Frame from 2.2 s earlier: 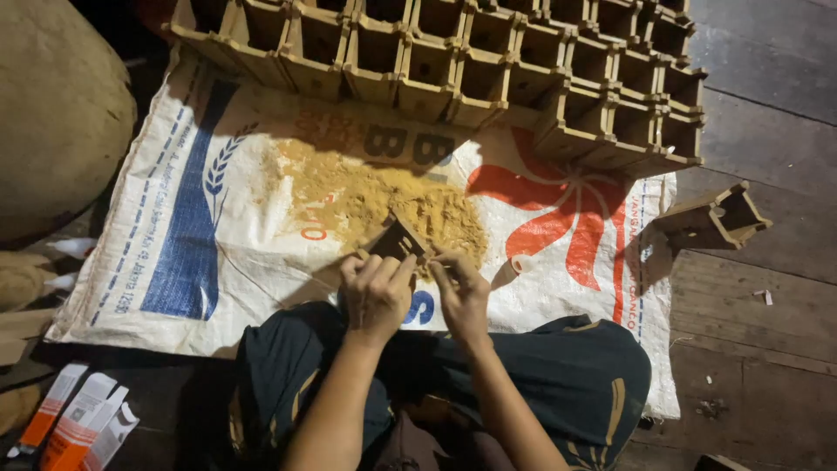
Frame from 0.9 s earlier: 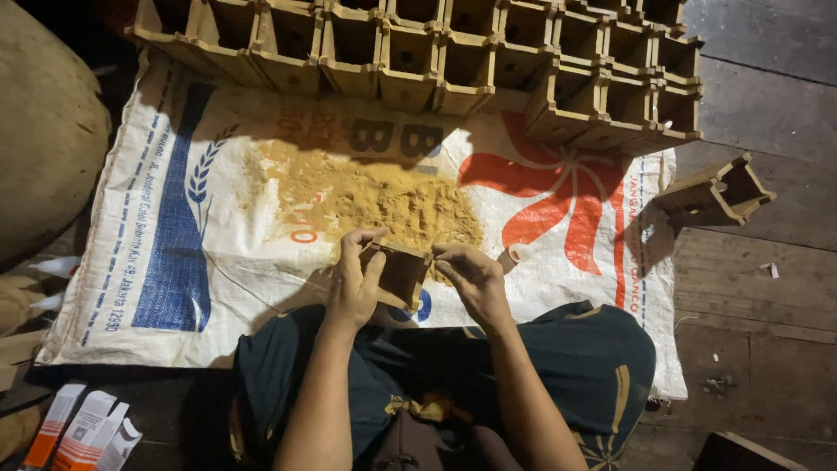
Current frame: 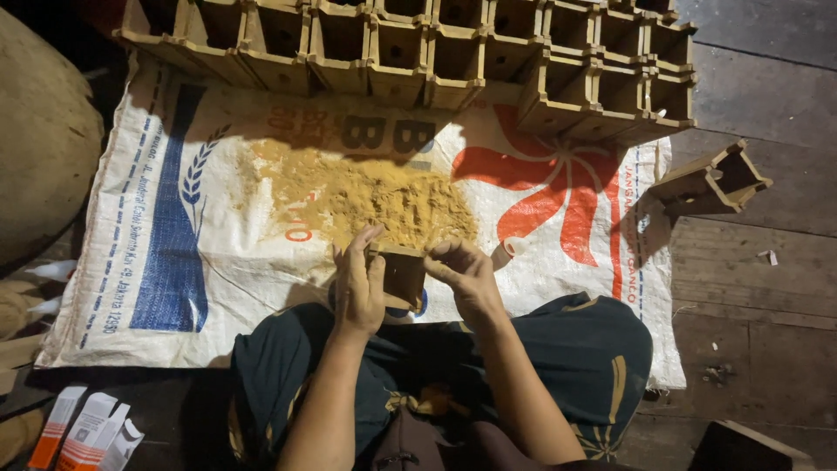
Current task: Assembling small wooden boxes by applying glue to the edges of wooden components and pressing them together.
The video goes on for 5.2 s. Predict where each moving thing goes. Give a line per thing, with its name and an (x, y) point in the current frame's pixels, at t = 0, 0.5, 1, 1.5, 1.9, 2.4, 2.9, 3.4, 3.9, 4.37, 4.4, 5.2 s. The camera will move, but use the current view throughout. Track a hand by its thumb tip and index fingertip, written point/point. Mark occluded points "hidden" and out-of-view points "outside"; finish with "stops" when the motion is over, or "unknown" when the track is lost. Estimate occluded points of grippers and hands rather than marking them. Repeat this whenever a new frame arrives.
left hand: (376, 258)/(374, 232) (383, 262)/(378, 237) (386, 261)/(384, 238) (384, 266)/(387, 236) (393, 259)/(391, 236) (392, 257)/(387, 234) (390, 252)/(383, 230) (389, 251)/(384, 231) (389, 251)/(384, 231) (387, 252)/(381, 231) (388, 252)/(381, 232) (388, 251)/(386, 236)
right hand: (420, 263)/(433, 248) (443, 266)/(440, 258) (433, 250)/(434, 246) (394, 257)/(398, 253) (393, 248)/(398, 237) (396, 239)/(400, 234) (456, 273)/(451, 267) (446, 297)/(448, 292) (431, 298)/(439, 285) (437, 273)/(438, 270) (441, 268)/(442, 266) (433, 300)/(437, 294)

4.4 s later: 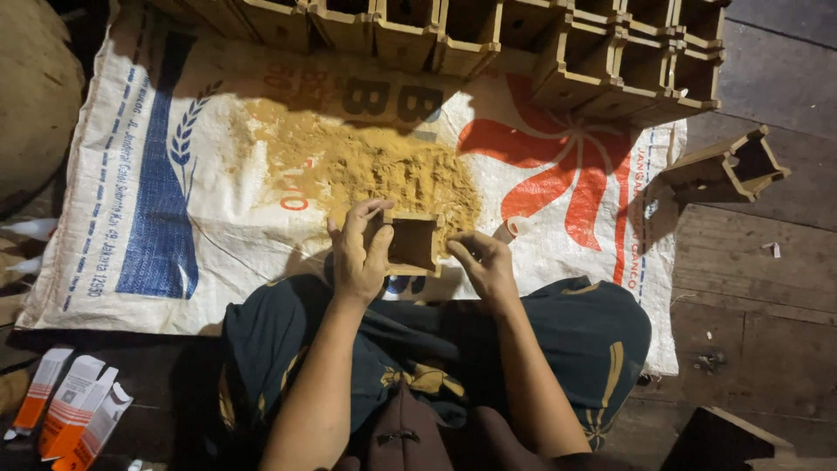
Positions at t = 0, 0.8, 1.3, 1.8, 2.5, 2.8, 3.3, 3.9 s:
right hand: (443, 244)/(444, 243) (434, 277)/(439, 271) (432, 266)/(438, 254) (446, 246)/(453, 250) (404, 268)/(404, 267) (407, 276)/(399, 277) (416, 270)/(400, 267) (435, 269)/(417, 262)

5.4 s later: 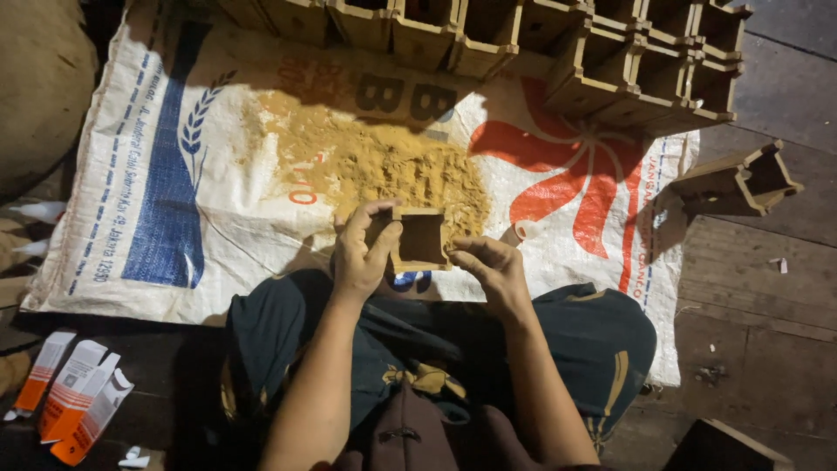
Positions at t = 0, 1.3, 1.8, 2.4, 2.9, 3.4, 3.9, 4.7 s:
small white glue bottle: (515, 234) (479, 300) (470, 296) (466, 294) (467, 296) (466, 297) (478, 299) (465, 241)
right hand: (446, 257)/(451, 241) (469, 303)/(482, 286) (464, 298)/(474, 283) (465, 297)/(472, 283) (465, 295)/(472, 283) (466, 295)/(470, 284) (475, 293)/(482, 282) (469, 245)/(470, 236)

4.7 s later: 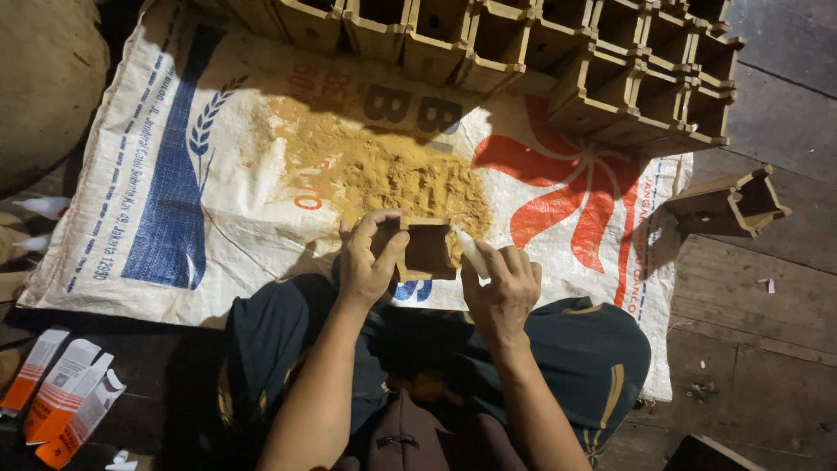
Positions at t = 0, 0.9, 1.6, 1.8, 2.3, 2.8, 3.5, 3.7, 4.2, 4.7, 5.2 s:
small white glue bottle: (471, 251) (476, 252) (429, 250) (429, 250) (429, 250) (439, 249) (427, 250) (428, 250) (446, 260) (440, 304) (432, 296)
right hand: (473, 255)/(474, 246) (475, 257)/(480, 246) (428, 250)/(430, 241) (430, 248)/(429, 239) (425, 248)/(431, 242) (438, 250)/(441, 245) (428, 250)/(428, 246) (431, 251)/(431, 246) (445, 263)/(448, 253) (438, 303)/(441, 295) (441, 299)/(434, 287)

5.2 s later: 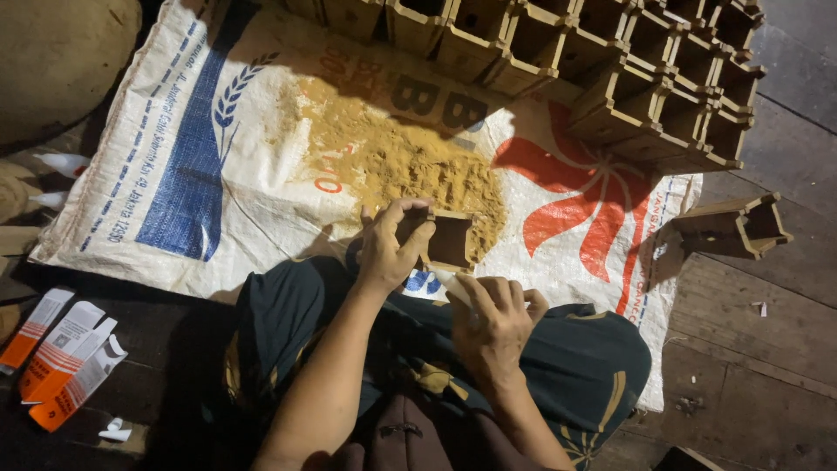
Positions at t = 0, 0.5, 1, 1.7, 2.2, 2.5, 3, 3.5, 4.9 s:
small wooden box: (447, 241) (448, 239) (446, 239) (418, 241) (415, 241) (423, 241) (569, 111) (592, 91) (582, 77)
small white glue bottle: (452, 285) (474, 261) (472, 238) (577, 241) (591, 243) (597, 237) (630, 221) (644, 212) (580, 217)
left hand: (434, 221)/(427, 206) (436, 220)/(429, 206) (437, 218)/(429, 205) (400, 224)/(399, 203) (429, 297)/(423, 257) (437, 278)/(429, 267) (541, 135)/(575, 124) (582, 106)/(592, 126) (753, 250)/(767, 246)
right hand: (461, 288)/(457, 276) (466, 263)/(473, 255) (465, 242)/(471, 233) (555, 237)/(571, 231) (556, 231)/(567, 232) (556, 228)/(567, 226) (564, 215)/(576, 216) (572, 211)/(580, 209) (566, 242)/(576, 229)

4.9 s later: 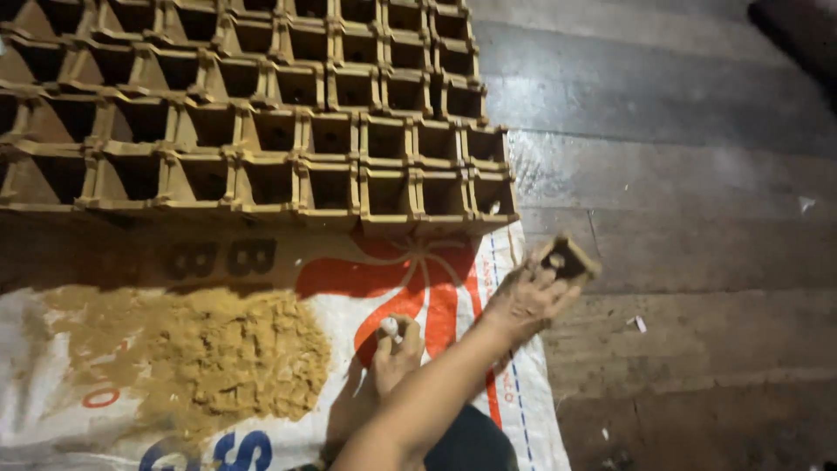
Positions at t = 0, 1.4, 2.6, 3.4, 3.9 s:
small wooden box: (560, 266) (162, 421) (236, 430) (243, 421) (246, 421)
small white glue bottle: (391, 328) (339, 372) stops
left hand: (565, 300)/(574, 292) (43, 455)/(96, 427) (200, 435)/(214, 431) (222, 430)/(226, 444) (220, 430)/(228, 434)
right hand: (424, 337)/(427, 320) (304, 365)/(305, 343) (248, 394)/(254, 395) (254, 423)/(263, 405) (260, 412)/(273, 394)

